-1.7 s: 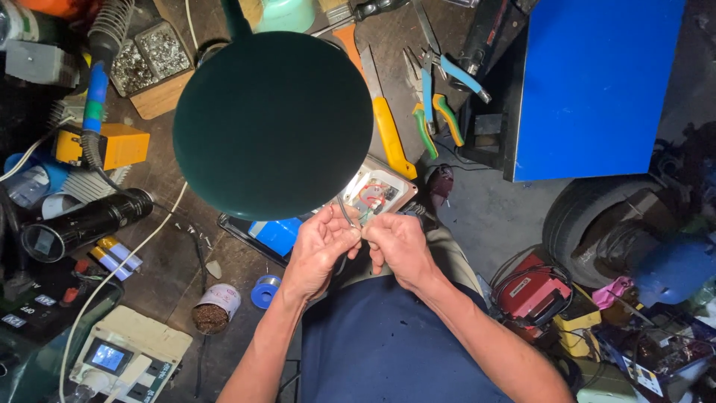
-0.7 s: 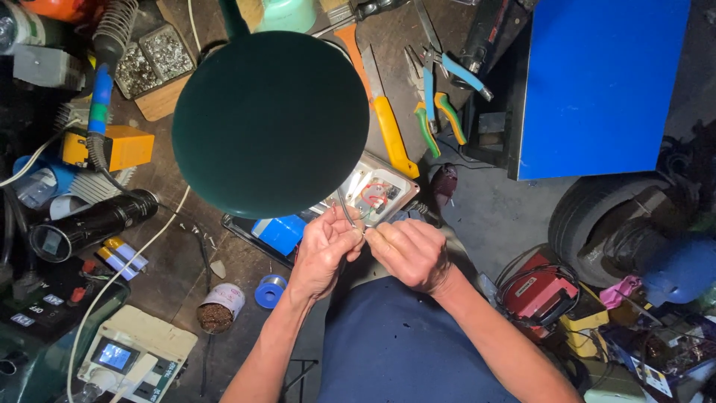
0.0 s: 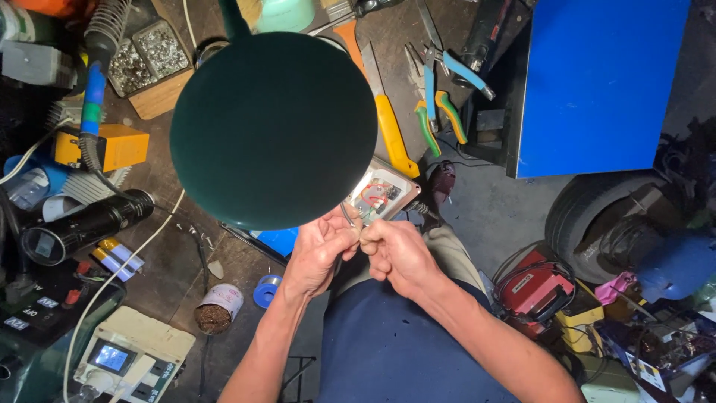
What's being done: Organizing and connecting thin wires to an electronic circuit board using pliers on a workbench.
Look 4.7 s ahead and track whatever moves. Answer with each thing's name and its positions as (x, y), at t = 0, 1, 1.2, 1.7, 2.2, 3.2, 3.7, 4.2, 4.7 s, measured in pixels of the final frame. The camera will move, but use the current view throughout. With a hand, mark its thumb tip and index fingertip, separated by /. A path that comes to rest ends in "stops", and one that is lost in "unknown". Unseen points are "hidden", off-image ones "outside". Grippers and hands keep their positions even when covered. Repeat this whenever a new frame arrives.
green and yellow pliers: (432, 103) (432, 103) (432, 103) (432, 103) (432, 103) (434, 109) (426, 168) (421, 241) (410, 241)
bundle of thin wires: (357, 227) (356, 225) (353, 229) (348, 241) (340, 241) (345, 227) stops
left hand: (362, 234)/(358, 217) (359, 236)/(357, 219) (356, 236)/(357, 213) (353, 262)/(347, 245) (343, 263)/(340, 256) (353, 244)/(359, 226) (355, 242)/(358, 236) (349, 240)/(350, 248) (348, 238)/(355, 246)
right hand: (363, 231)/(369, 241) (363, 231)/(370, 242) (360, 233)/(369, 242) (358, 241)/(360, 251) (372, 244)/(372, 253) (430, 143)/(452, 111) (412, 139)/(414, 153) (457, 246)/(440, 245) (424, 239)/(424, 233)

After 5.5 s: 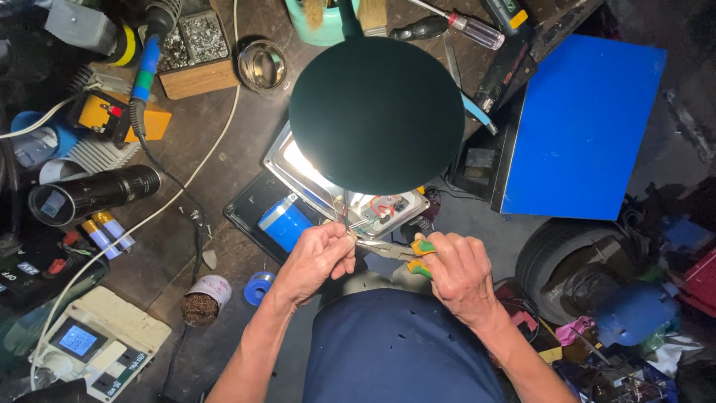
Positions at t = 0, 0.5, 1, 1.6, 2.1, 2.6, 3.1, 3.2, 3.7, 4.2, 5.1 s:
green and yellow pliers: (416, 256) (415, 259) (408, 277) (418, 262) (416, 262) (415, 263) (411, 283) (411, 280) (420, 263) (417, 260) (421, 266)
left hand: (354, 240)/(357, 252) (355, 242)/(357, 249) (353, 246)/(344, 259) (354, 241)/(357, 246) (357, 241)/(358, 247) stops
right hand: (421, 256)/(425, 251) (420, 260)/(427, 263) (406, 290)/(418, 295) (423, 265)/(425, 259) (423, 264)/(424, 260) (426, 266)/(422, 261) (402, 286)/(419, 322) (401, 286)/(417, 313) (430, 267)/(429, 266) (413, 263)/(423, 259) (416, 273)/(424, 282)

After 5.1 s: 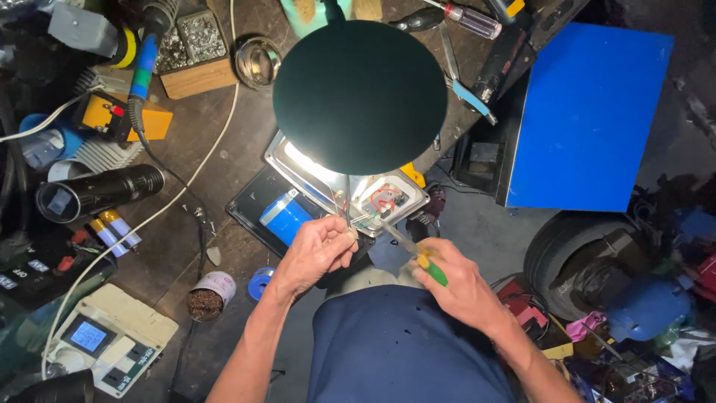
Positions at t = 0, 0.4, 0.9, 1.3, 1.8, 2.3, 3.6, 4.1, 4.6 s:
green and yellow pliers: (422, 259) (417, 255) (416, 255) (412, 259) (463, 171) (450, 156) (436, 141) stops
left hand: (354, 237)/(355, 246) (355, 238)/(356, 247) (356, 238)/(356, 248) (355, 238)/(356, 248) (342, 258)/(339, 247) (347, 249)/(346, 248) (349, 243)/(349, 245) (349, 243)/(348, 248) (349, 253)/(336, 251)
right hand: (417, 266)/(425, 275) (418, 263)/(423, 256) (418, 259)/(423, 256) (413, 267)/(423, 274) (450, 182)/(470, 204) (429, 149)/(434, 146) (363, 234)/(365, 243) stops

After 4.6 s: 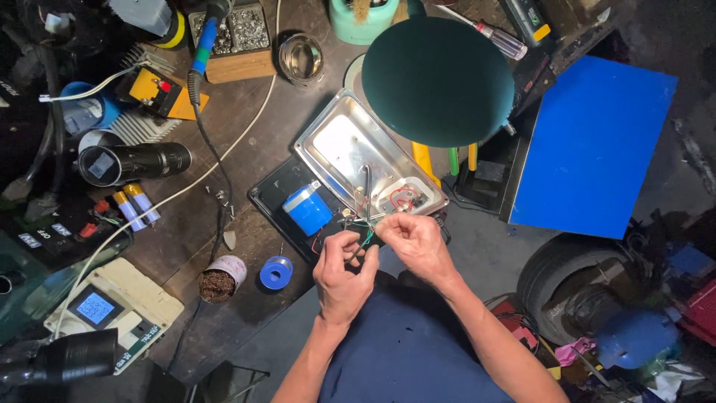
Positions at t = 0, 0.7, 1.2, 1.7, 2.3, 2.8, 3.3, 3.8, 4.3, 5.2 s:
bundle of thin wires: (369, 231) (369, 232) (367, 224) (371, 225) (368, 230) (353, 238) (345, 230) (337, 221) stops
blue soldering iron: (205, 47) (205, 47) (205, 47) (205, 47) (205, 47) (205, 47) (206, 181) (219, 92) (246, 83) (253, 95)
left hand: (368, 245)/(357, 241) (372, 243)/(361, 236) (364, 234)/(366, 238) (367, 235)/(368, 239) (370, 240)/(361, 239) (233, 114)/(191, 98) (219, 224)/(199, 209) (272, 243)/(229, 219) (232, 267)/(211, 264) (256, 279)/(210, 261)
right hand: (378, 229)/(380, 237) (401, 236)/(398, 229) (373, 230)/(376, 234) (375, 228)/(378, 237) (385, 228)/(386, 226) (367, 215)/(365, 209) (250, 208)/(230, 178) (209, 106)/(212, 93) (228, 76)/(238, 79) (237, 91)/(238, 85)

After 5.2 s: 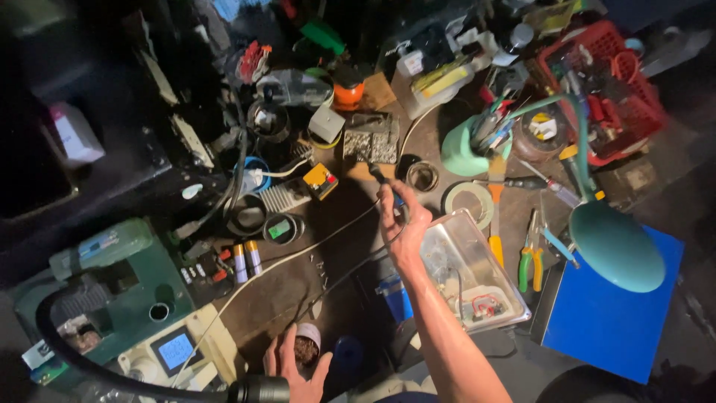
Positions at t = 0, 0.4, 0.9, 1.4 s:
left hand: (329, 353)/(293, 325) (313, 353)/(286, 329) stops
right hand: (385, 192)/(385, 187) (390, 193)/(386, 191) (377, 204)/(369, 191) (387, 185)/(381, 189)

